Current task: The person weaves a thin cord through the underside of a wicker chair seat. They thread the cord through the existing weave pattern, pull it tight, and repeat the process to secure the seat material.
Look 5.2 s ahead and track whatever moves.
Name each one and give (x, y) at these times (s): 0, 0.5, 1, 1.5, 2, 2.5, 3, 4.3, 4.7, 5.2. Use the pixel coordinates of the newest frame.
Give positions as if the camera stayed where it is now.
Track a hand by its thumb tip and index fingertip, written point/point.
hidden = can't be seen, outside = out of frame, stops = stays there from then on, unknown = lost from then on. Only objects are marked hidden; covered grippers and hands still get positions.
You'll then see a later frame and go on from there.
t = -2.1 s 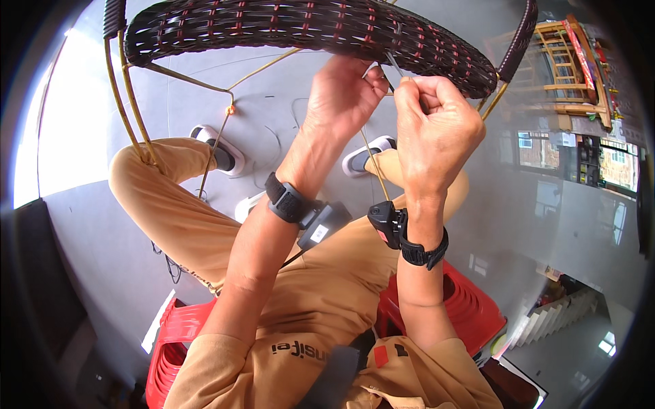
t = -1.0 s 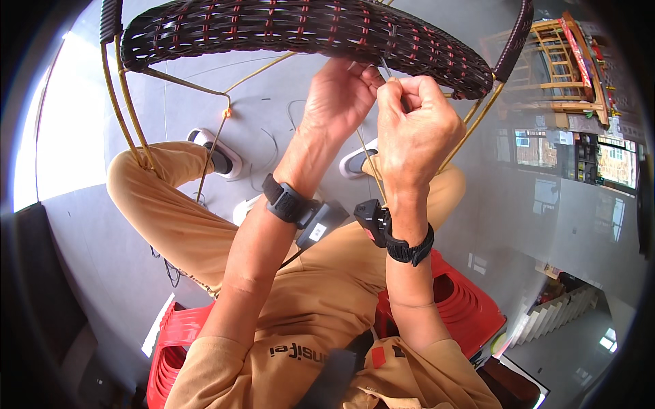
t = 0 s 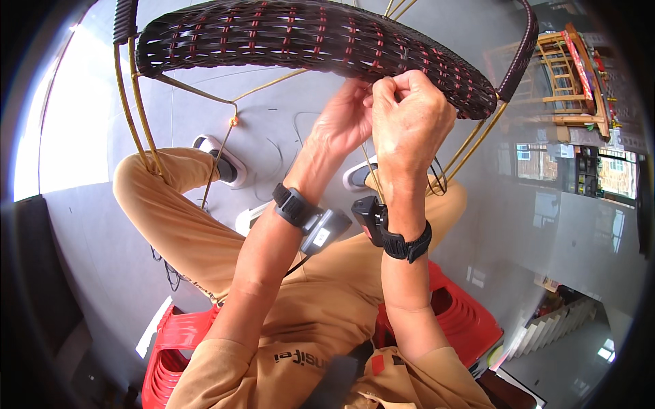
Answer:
thin dark weaving cord: (438, 172) (449, 171) (384, 119) (367, 118) (376, 112) (365, 125) (356, 125) (353, 96) (368, 99) (376, 98)
left hand: (360, 66)/(377, 68) (363, 67)/(381, 67) (344, 101)/(349, 105) (334, 146)/(338, 154) (358, 129)/(349, 113) (364, 103)/(362, 89) (360, 100)/(360, 89) (331, 88)/(337, 86) (332, 96)/(341, 97) (334, 93)/(342, 94)
right hand: (391, 80)/(391, 87) (382, 87)/(387, 93) (402, 132)/(411, 110) (350, 112)/(347, 111) (397, 127)/(391, 129) (362, 178)/(358, 165) (353, 182)/(345, 176) (384, 184)/(391, 168) (381, 173)/(382, 163) (418, 146)/(421, 132)

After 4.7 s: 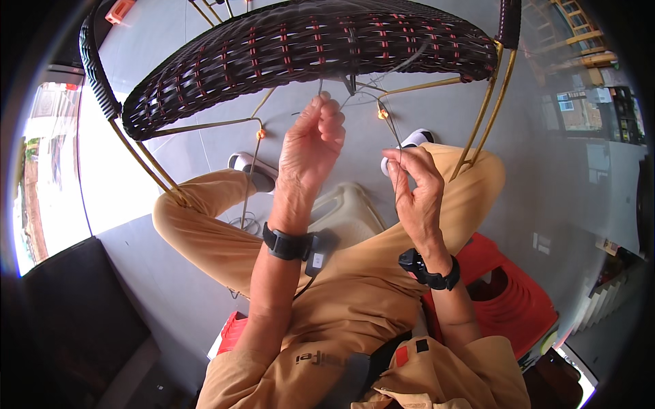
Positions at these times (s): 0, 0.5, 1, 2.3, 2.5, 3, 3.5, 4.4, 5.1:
dark wicker chair with gold frame: (309, 43) (309, 43) (309, 43) (312, 42) (315, 51) (313, 35) (323, 31) (318, 46) (311, 25)
thin dark weaving cord: (353, 92) (362, 88) (356, 102) (356, 112) (356, 117) (355, 131) (349, 173) (440, 113) (363, 119)
left hand: (313, 101)/(324, 98) (315, 97)/(325, 95) (318, 87)/(327, 87) (345, 88)/(357, 82) (344, 91)/(351, 88) (339, 99)/(350, 91) (336, 133)/(341, 123) (341, 87)/(351, 88) (352, 90)/(357, 89)
right hand: (393, 165)/(391, 154) (418, 130)/(416, 113) (379, 115)/(377, 113) (347, 165)/(349, 159) (333, 163)/(338, 163) (357, 153)/(359, 147) (357, 95)/(339, 89) (336, 119)/(344, 87) (374, 140)/(362, 123)

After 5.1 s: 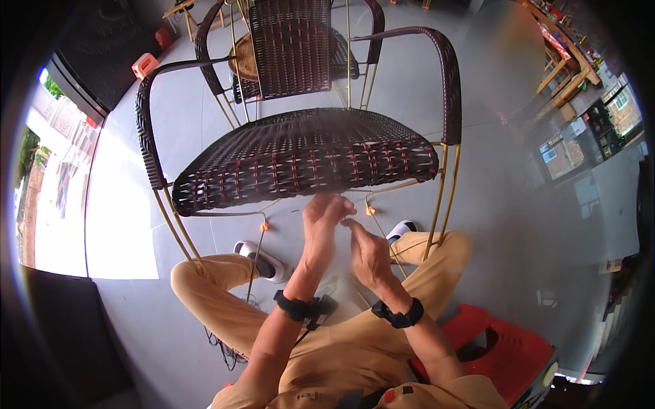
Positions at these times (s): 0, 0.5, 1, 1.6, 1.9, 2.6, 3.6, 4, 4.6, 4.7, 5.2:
dark wicker chair with gold frame: (309, 143) (306, 146) (307, 164) (313, 169) (310, 153) stops
thin dark weaving cord: (346, 219) (346, 229) (346, 229) (345, 229) (345, 229) (370, 238) (374, 244) (388, 230) (354, 246) (349, 253) (350, 237)
left hand: (338, 198)/(342, 196) (341, 200)/(347, 201) (340, 224)/(344, 224) (336, 214)/(342, 219) (339, 198)/(346, 200) (337, 203)/(344, 204) (352, 238)/(354, 236) (348, 237)/(348, 236) (334, 230)/(326, 219) (333, 235)/(325, 219) (347, 232)/(351, 229)
right hand: (355, 234)/(346, 222) (355, 245)/(346, 229) (345, 257)/(335, 245) (344, 253)/(333, 241) (354, 247)/(345, 232) (445, 275)/(439, 267) (398, 237)/(391, 238) (444, 200)/(427, 199) (400, 221)/(386, 221) (379, 231)/(367, 232) (360, 242)/(349, 247)

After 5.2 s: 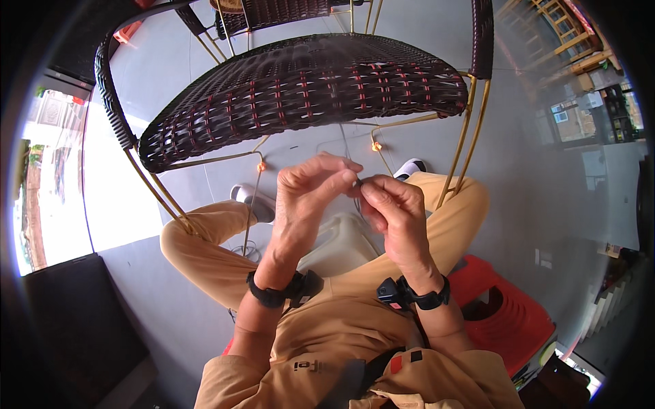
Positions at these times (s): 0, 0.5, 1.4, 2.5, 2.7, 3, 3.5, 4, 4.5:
thin dark weaving cord: (355, 182) (351, 152) (346, 133) (344, 127) (342, 128) (342, 126) (338, 128) (333, 128) (333, 125)
left hand: (351, 175)/(357, 171) (340, 158)/(339, 160) (312, 119)/(334, 88) (322, 119)/(328, 102) (319, 119)/(326, 100) (317, 117)/(326, 98) (319, 116)/(324, 99) (318, 118)/(322, 103) (314, 120)/(323, 98)
right hand: (367, 188)/(354, 193) (353, 168)/(357, 159) (351, 143)/(348, 140) (347, 137)/(350, 130) (342, 139)/(348, 128) (340, 137)/(346, 127) (342, 130)/(345, 122) (341, 125)/(344, 119) (339, 125)/(342, 123)

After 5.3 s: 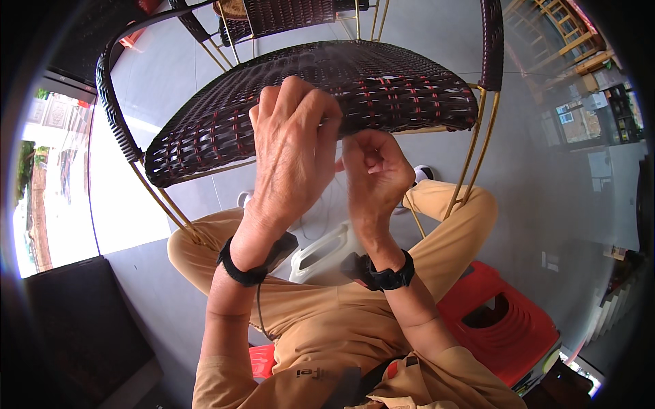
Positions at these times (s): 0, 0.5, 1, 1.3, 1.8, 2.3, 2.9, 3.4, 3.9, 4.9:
dark wicker chair with gold frame: (313, 78) (323, 80) (327, 76) (329, 75) (324, 69) (316, 70) (297, 70) (303, 73) (303, 73) (287, 89)
thin dark weaving cord: (341, 141) (341, 141) (342, 141) (340, 141) (337, 169) (335, 150) (343, 148) (355, 171) (328, 56) (371, 126)
left hand: (326, 121)/(330, 113) (331, 121)/(331, 112) (326, 113)/(327, 108) (330, 119)/(327, 108) (326, 128)/(326, 118) (321, 128)/(327, 117) (325, 132)/(331, 122) (345, 109)/(340, 95) unknown
right hand: (346, 138)/(350, 139) (344, 141)/(348, 142) (343, 141)/(347, 142) (343, 140)/(346, 142) (343, 140)/(346, 139) (342, 147)/(355, 137) (345, 152)/(347, 148) (385, 146)/(381, 138) (346, 99)/(326, 76) (431, 150)/(427, 190)

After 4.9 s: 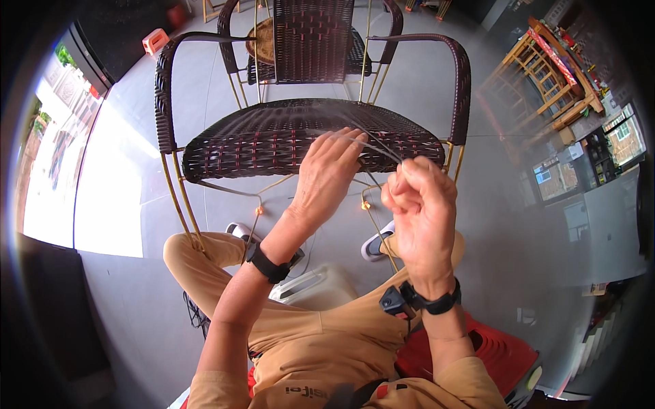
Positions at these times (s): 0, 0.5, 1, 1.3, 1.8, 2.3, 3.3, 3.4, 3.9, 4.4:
dark wicker chair with gold frame: (314, 128) (322, 127) (319, 131) (330, 132) (320, 151) (326, 135) (337, 113) (328, 128) (331, 119) (331, 119)
thin dark weaving cord: (381, 148) (362, 200) (431, 157) (432, 144) (399, 180) (399, 180) (399, 180) (399, 180) (378, 215) (380, 193)
left hand: (361, 161)/(369, 136) (364, 173)/(359, 128) (312, 175)/(301, 129) (315, 193)/(306, 139) (246, 175)/(226, 124) (171, 97)/(159, 112) (183, 130)/(182, 145) (190, 138)/(181, 145) (351, 237)/(361, 214) (404, 247)/(410, 238)
right hand: (412, 165)/(409, 189) (382, 227)/(371, 241) (470, 129)/(452, 131) (469, 122)/(461, 125) (473, 55)/(476, 71) (479, 72)/(486, 82) (480, 112)/(484, 120) (476, 128)/(500, 125) (388, 231)/(391, 230) (496, 239)/(478, 210)

